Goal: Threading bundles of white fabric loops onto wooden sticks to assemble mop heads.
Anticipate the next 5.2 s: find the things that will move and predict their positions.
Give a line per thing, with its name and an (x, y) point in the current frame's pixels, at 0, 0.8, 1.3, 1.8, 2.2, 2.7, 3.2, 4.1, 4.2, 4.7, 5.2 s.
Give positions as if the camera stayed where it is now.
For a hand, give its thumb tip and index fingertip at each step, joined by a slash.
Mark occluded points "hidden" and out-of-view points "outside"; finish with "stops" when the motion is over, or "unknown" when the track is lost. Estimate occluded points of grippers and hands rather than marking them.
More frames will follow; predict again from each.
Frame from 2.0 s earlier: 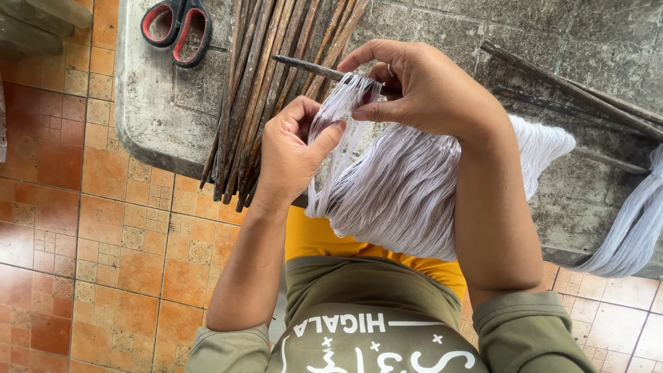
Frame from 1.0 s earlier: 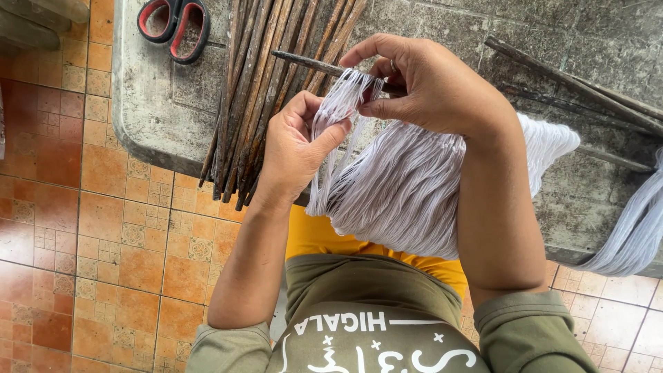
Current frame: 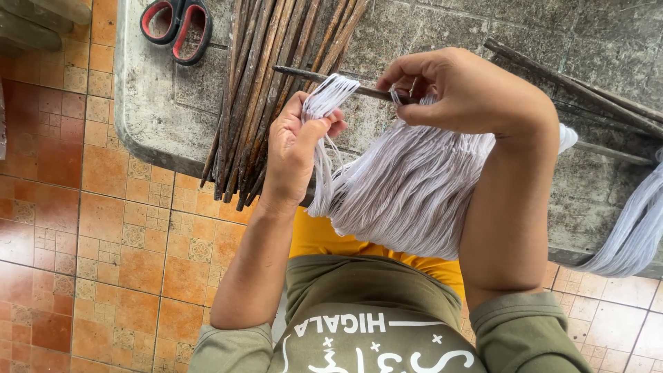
wooden stick loaded with white string loops: (420, 169) (411, 180) (419, 177) (424, 176) (426, 176) (416, 183) (428, 166) (428, 166) (428, 166) (428, 166) (420, 166)
long pointed wooden stick: hidden hidden (258, 72) (165, 202) (152, 186) (331, 130) (318, 114) (604, 111) (608, 112) (620, 106) (620, 106)
small bundle of white string loops: (323, 140) (320, 175) (328, 164) (329, 154) (332, 151) (328, 157) (361, 160) (610, 222) (636, 217) stops
left hand: (327, 118)/(329, 110) (297, 130)/(317, 105) (238, 48)/(249, 10) (156, 209)/(148, 185) (156, 184)/(147, 170) (307, 156)/(285, 85) (336, 180)/(328, 77) outside outside (369, 120)/(380, 118) (365, 271)/(349, 235)
right hand: (403, 111)/(377, 96) (379, 154)/(344, 129) (381, 140)/(370, 118) (377, 119)/(355, 99) (381, 115)/(357, 95) (363, 127)/(331, 101) (365, 223)/(349, 85) (579, 325)/(586, 296) (624, 324)/(627, 290) (420, 121)/(432, 91) (387, 114)/(380, 105)

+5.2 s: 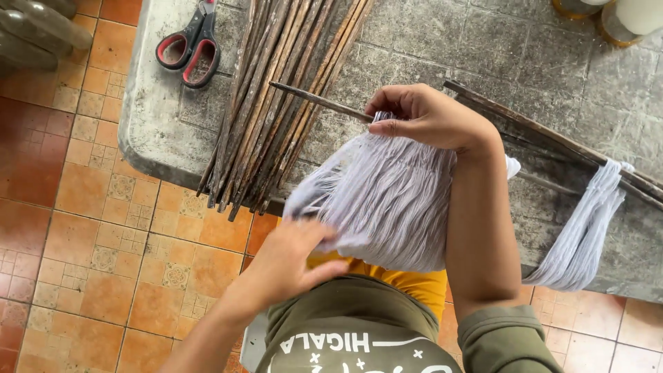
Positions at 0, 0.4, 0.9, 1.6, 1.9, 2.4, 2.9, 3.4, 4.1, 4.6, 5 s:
wooden stick loaded with white string loops: (399, 181) (398, 185) (402, 187) (399, 189) (393, 189) (397, 192) (400, 192) (389, 193) (401, 193) (395, 192) (394, 194)
small bundle of white string loops: hidden hidden hidden (326, 178) (318, 159) (317, 161) (311, 195) (331, 151) (322, 150) (317, 181) (321, 160)
left hand: (349, 270)/(335, 239) (338, 190)/(332, 186) (362, 145)/(363, 136) (319, 261)/(292, 275) (325, 169)/(310, 137) (337, 137)/(345, 149) (290, 303)/(267, 316) (350, 180)/(350, 190) (380, 189)/(370, 147) (277, 285)/(262, 291) (340, 146)/(339, 137)
right hand: (370, 129)/(365, 122) (372, 137)/(363, 119) (373, 144)/(362, 113) (367, 138)/(360, 120) (353, 119)/(338, 105) (368, 146)/(339, 116) (359, 142)/(342, 123) (316, 129)/(318, 119) (332, 121)/(328, 110) (333, 125)/(330, 106) (333, 131)/(327, 104)

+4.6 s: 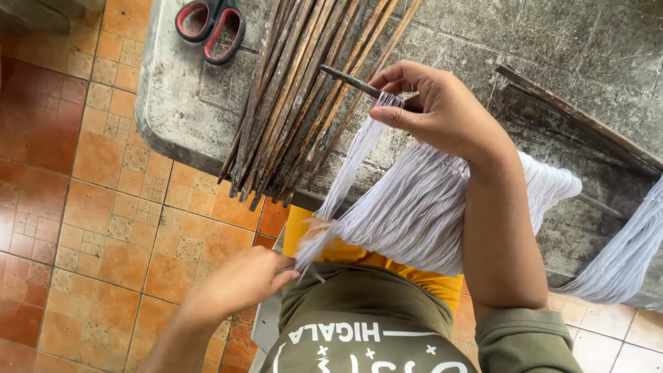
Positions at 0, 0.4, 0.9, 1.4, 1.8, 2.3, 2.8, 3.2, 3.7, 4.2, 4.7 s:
small bundle of white string loops: (347, 174) (356, 153) (358, 152) (358, 150) (359, 149) (359, 150) (360, 148) stops
left hand: (298, 277)/(281, 282) (379, 139)/(376, 127) (363, 140)/(366, 129) (354, 131)/(352, 130) (340, 116)/(343, 120) (366, 131)/(368, 110) (376, 134)/(374, 123) (360, 129)/(354, 126) (377, 126)/(370, 130) (371, 131)/(368, 125) (379, 134)/(374, 120)
right hand: (374, 115)/(370, 93) (373, 122)/(368, 90) (374, 122)/(368, 90) (376, 122)/(370, 92) (378, 121)/(371, 90) (377, 120)/(373, 89) (379, 122)/(376, 89) stops

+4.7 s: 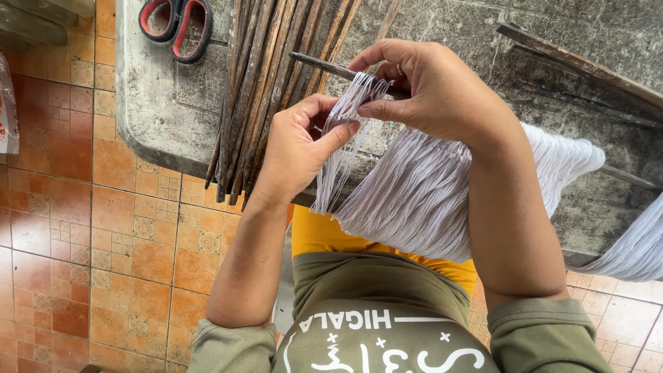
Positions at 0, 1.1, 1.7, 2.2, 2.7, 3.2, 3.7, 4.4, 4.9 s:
wooden stick loaded with white string loops: (429, 181) (430, 181) (437, 179) (441, 184) (438, 183) (440, 182) (432, 191) (459, 183) (459, 183)
long pointed wooden stick: hidden hidden (374, 51) (269, 84) (123, 135) (167, 115) (343, 125) (435, 86) outside
small bundle of white string loops: (342, 139) (341, 137) (348, 155) (348, 161) (348, 154) (351, 152) (341, 161) (601, 172) outside
left hand: (359, 126)/(353, 110) (366, 135)/(360, 111) (344, 81)/(360, 51) (251, 65)/(252, 39) (123, 138)/(116, 136) (181, 124)/(180, 120) (318, 152)/(317, 138) unknown
right hand: (358, 116)/(349, 76) (368, 110)/(357, 79) (400, 141)/(397, 117) (405, 146)/(405, 127) (399, 128)/(376, 104) (400, 128)/(374, 101) (370, 145)/(339, 116) unknown

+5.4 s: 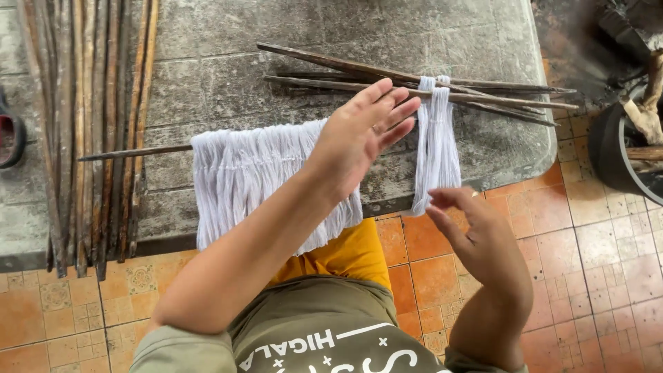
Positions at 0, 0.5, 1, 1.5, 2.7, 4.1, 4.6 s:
wooden stick loaded with white string loops: (275, 169) (264, 189) (251, 180) (257, 182) (241, 190) (247, 181) (247, 183)
small bundle of white string loops: hidden hidden hidden hidden (111, 200) (142, 177) (140, 174)
left hand: (394, 106)/(385, 84) (149, 170)/(156, 161) (185, 163)/(174, 153) (173, 161)/(170, 156) (130, 234)/(123, 223) (145, 147)/(162, 146) (148, 162)/(138, 144)
right hand: (431, 213)/(429, 195) (201, 165)/(198, 138) (151, 164)/(143, 140) (176, 157)/(157, 138) (113, 176)/(117, 151) (126, 147)/(129, 136) (136, 146)/(125, 127)

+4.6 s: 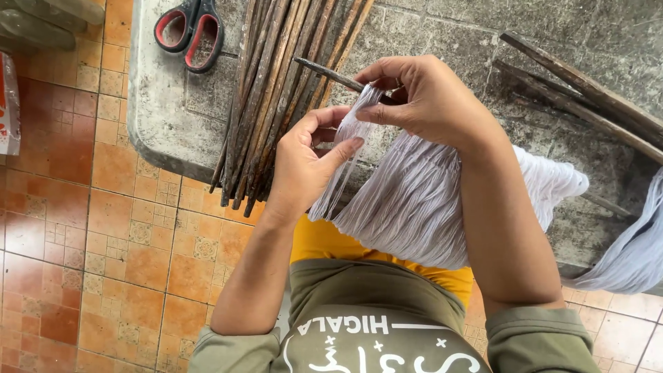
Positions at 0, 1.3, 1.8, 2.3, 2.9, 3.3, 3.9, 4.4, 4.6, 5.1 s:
left hand: (362, 142)/(350, 112) (322, 119)/(334, 119) (349, 131)/(346, 124) (347, 127)/(344, 127) (356, 129)/(360, 113) (351, 126)/(343, 118) (352, 126)/(346, 119) (357, 128)/(358, 124) (352, 127)/(349, 127) (351, 126)/(351, 107)

